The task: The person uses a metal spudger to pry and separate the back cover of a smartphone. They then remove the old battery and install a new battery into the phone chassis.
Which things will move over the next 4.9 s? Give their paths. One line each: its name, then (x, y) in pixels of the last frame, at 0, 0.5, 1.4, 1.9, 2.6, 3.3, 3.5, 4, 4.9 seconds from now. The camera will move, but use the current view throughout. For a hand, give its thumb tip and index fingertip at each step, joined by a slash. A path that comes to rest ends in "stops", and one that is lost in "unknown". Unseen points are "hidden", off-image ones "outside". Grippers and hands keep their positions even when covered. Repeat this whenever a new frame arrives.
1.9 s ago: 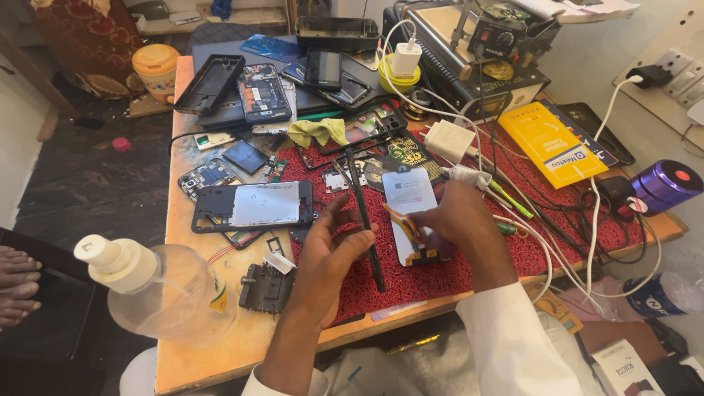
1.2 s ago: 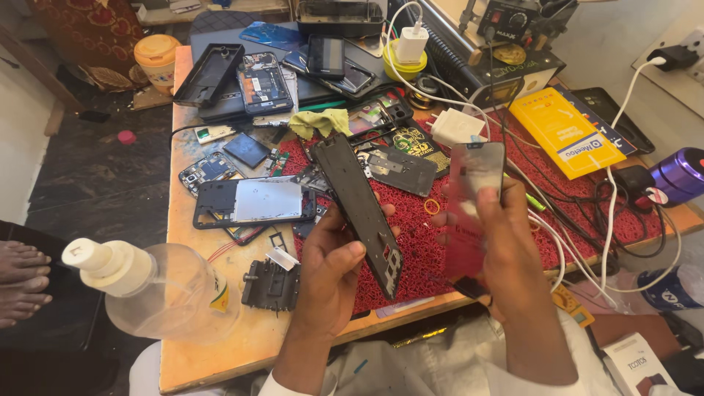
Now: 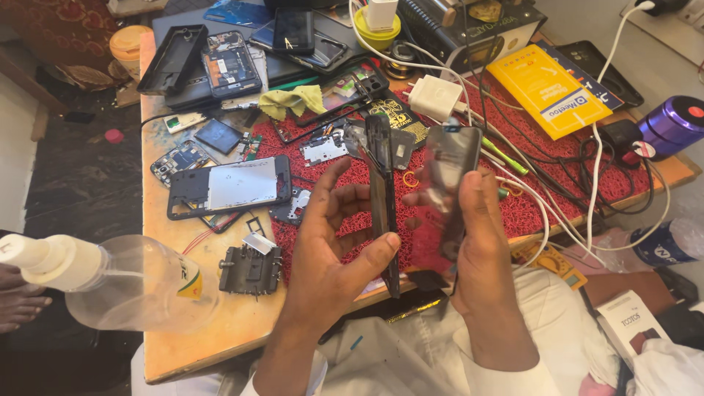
black phone chassis with exposed circuit board: (383, 206) (402, 206) (455, 207) (442, 265) (446, 299) (402, 308) (398, 310) (396, 313) (350, 283)
phone display panel with flex cable: (444, 200) (481, 184) (483, 203) hidden hidden hidden hidden hidden hidden
white phone battery with green pull tab: hidden (565, 376) (565, 376) hidden hidden hidden hidden hidden outside
left hand: (392, 241)/(348, 163) (416, 268)/(364, 170) (466, 263)/(424, 174) (416, 245)/(388, 198) (402, 301)/(411, 273) (372, 254)/(396, 249) (374, 257)/(393, 253) (366, 251)/(389, 260) (337, 247)/(361, 227)
right hand: (479, 176)/(445, 165) (515, 180)/(485, 156) (504, 203)/(453, 173) (498, 246)/(435, 227) (476, 310)/(461, 281) (429, 293)/(413, 270) (426, 292)/(407, 273) (416, 268)/(390, 275) outside/(533, 368)

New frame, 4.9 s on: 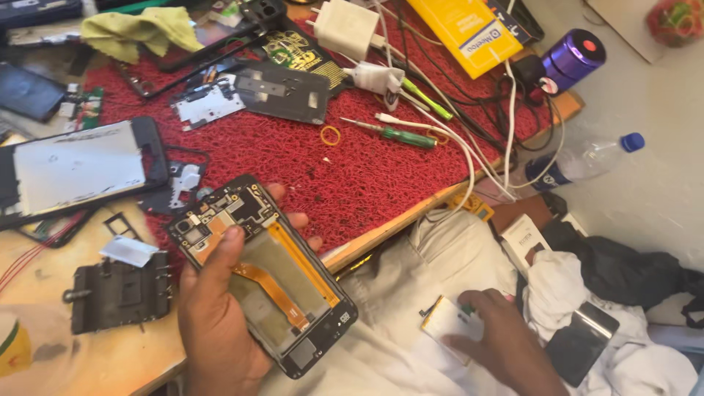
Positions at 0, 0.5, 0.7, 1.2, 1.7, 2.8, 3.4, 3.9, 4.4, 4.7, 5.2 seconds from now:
black phone chassis with exposed circuit board: (262, 275) (280, 278) (281, 275) (259, 263) (258, 269) (313, 299) (328, 304) (344, 308) (352, 323) (363, 326) (381, 348)
white phone battery with green pull tab: (452, 327) (470, 309) (463, 289) (299, 269) (287, 276) (329, 322) (342, 334) (355, 338) (362, 351) (374, 356) (385, 373)
left hand: (234, 233)/(265, 197) (165, 248)/(239, 175) (168, 254)/(238, 177) (169, 277)/(214, 188) (149, 280)/(196, 186) (321, 286)/(302, 226) (310, 326)/(292, 251) (309, 327)/(304, 284) (322, 344)/(309, 297) (338, 353)/(321, 300) (370, 372)/(342, 324)
right hand: (452, 345)/(459, 298) (463, 311)/(474, 302) (463, 293)/(471, 274) (272, 291)/(307, 232) (290, 319)/(287, 249) (388, 274)/(389, 235) (355, 278)/(350, 226) (368, 301)/(364, 248) (381, 329)/(358, 261) (389, 323)/(366, 274) (415, 347)/(380, 297)

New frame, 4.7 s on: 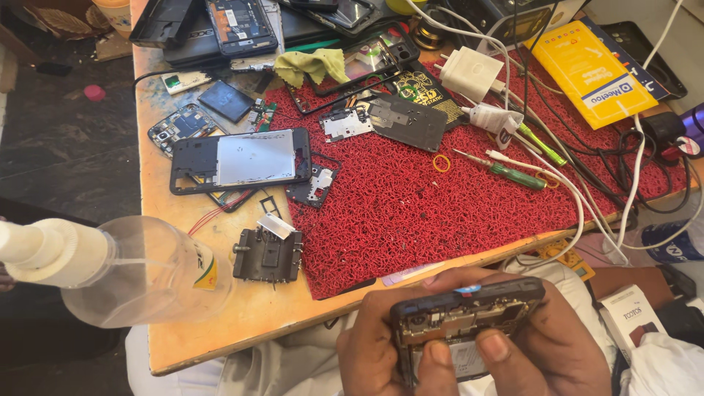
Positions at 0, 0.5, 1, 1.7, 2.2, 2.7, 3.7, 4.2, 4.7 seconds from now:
black phone chassis with exposed circuit board: (462, 328) (483, 345) (484, 347) (545, 376) (565, 384) (556, 381) (514, 358) (489, 346) (430, 296)
white phone battery with green pull tab: (464, 360) (475, 375) (446, 386) hidden hidden hidden hidden (477, 378) (441, 319)
left hand: (443, 339)/(426, 298) (478, 354)/(448, 318) (475, 366)/(450, 319) (503, 374)/(482, 342) (491, 373)/(481, 362) (500, 363)/(480, 356) (484, 357)/(473, 340) (468, 350)/(459, 308) (401, 281)/(399, 241)
right hand: (487, 332)/(469, 287) (514, 353)/(484, 305) (504, 351)/(485, 312) (559, 386)/(512, 350) (538, 387)/(515, 354) (584, 382)/(516, 355) (521, 375)/(501, 321) (498, 366)/(494, 298) (416, 369)/(449, 294)

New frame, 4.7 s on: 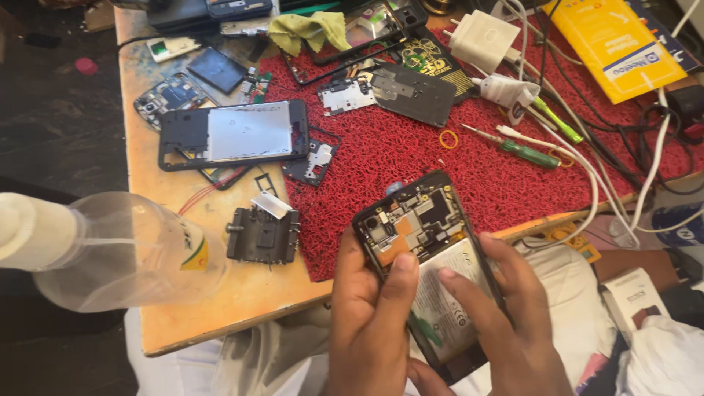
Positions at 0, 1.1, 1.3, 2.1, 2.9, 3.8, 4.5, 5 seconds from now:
black phone chassis with exposed circuit board: (435, 277) (437, 281) (439, 283) (400, 297) (389, 248) (389, 249) (405, 262) (419, 282)
white phone battery with green pull tab: (447, 301) hidden hidden (410, 320) (406, 269) (519, 228) (525, 330) (547, 347)
left hand: (404, 261)/(403, 219) (346, 324)/(427, 214) (354, 326)/(427, 215) (321, 272)/(387, 197) (352, 239)/(367, 199) (356, 229)/(358, 200) (375, 249)/(384, 221) (382, 277)/(384, 233)
right hand: (418, 351)/(456, 275) (463, 321)/(478, 257) (464, 319)/(482, 262) (495, 295)/(486, 255) (434, 332)/(464, 271) (597, 226)/(596, 232) (468, 319)/(474, 300) (481, 333)/(493, 325)

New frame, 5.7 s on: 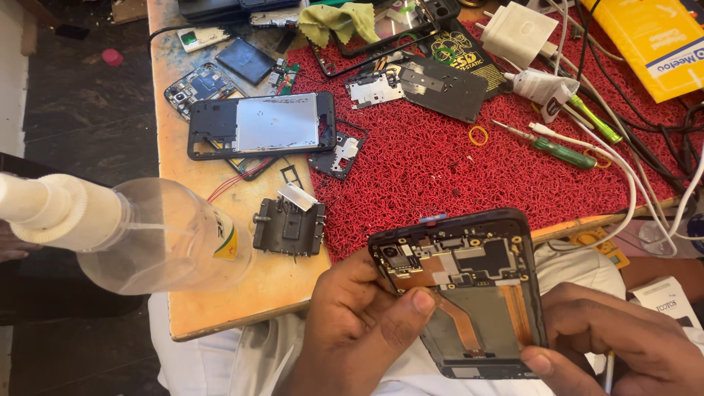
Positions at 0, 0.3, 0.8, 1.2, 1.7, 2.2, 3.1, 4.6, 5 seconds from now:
black phone chassis with exposed circuit board: (462, 297) (464, 306) (475, 347) (473, 359) (466, 345) (466, 284) (472, 261) (452, 254) (472, 258)
white phone battery with green pull tab: (608, 372) (614, 381) outside outside outside (580, 390) outside (479, 268) (494, 273)
left hand: (422, 296)/(438, 262) (425, 309)/(437, 281) (444, 370)/(444, 313) (451, 376)/(460, 329) (430, 368)/(430, 337) (429, 285)/(430, 268) (434, 265)/(438, 243) (423, 272)/(413, 236) (436, 269)/(430, 230)
right hand: (531, 356)/(550, 349) (532, 360)/(546, 352) (551, 384)/(562, 367) (553, 392)/(561, 371) (549, 389)/(555, 367) (520, 351)/(508, 316) (568, 306)/(511, 313) (458, 296)/(487, 260) (509, 288)/(531, 247)

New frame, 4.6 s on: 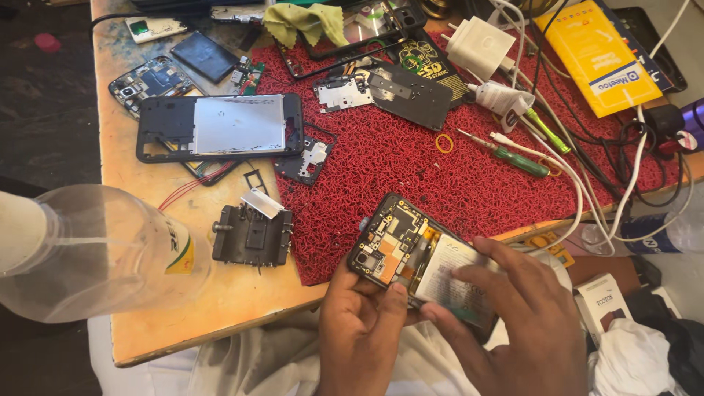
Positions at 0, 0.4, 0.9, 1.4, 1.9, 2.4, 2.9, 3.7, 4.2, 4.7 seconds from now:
black phone chassis with exposed circuit board: (427, 266) (447, 271) (446, 276) (460, 306) (490, 327) (514, 331) (538, 339) (525, 340) (549, 369) outside
phone display panel with flex cable: hidden hidden hidden hidden hidden hidden hidden hidden (542, 360) (586, 386)
white phone battery with green pull tab: (453, 280) (469, 286) (464, 294) (473, 334) (493, 360) hidden hidden (490, 367) hidden hidden
left hand: (399, 285)/(388, 247) (412, 282)/(406, 242) (439, 297)/(410, 237) (461, 327)/(440, 266) (490, 358)/(472, 302) (505, 362)/(490, 308) (507, 360)/(509, 318) (518, 360)/(495, 310) (527, 375)/(521, 342) outside/(529, 364)
right hand: (433, 310)/(462, 273) (482, 300)/(503, 259) (516, 314)/(510, 291) (504, 360)/(480, 321) (518, 330)/(499, 288) (537, 336)/(518, 308) (559, 349)/(523, 316) (542, 347)/(521, 317) (549, 369)/(537, 327) outside/(547, 344)

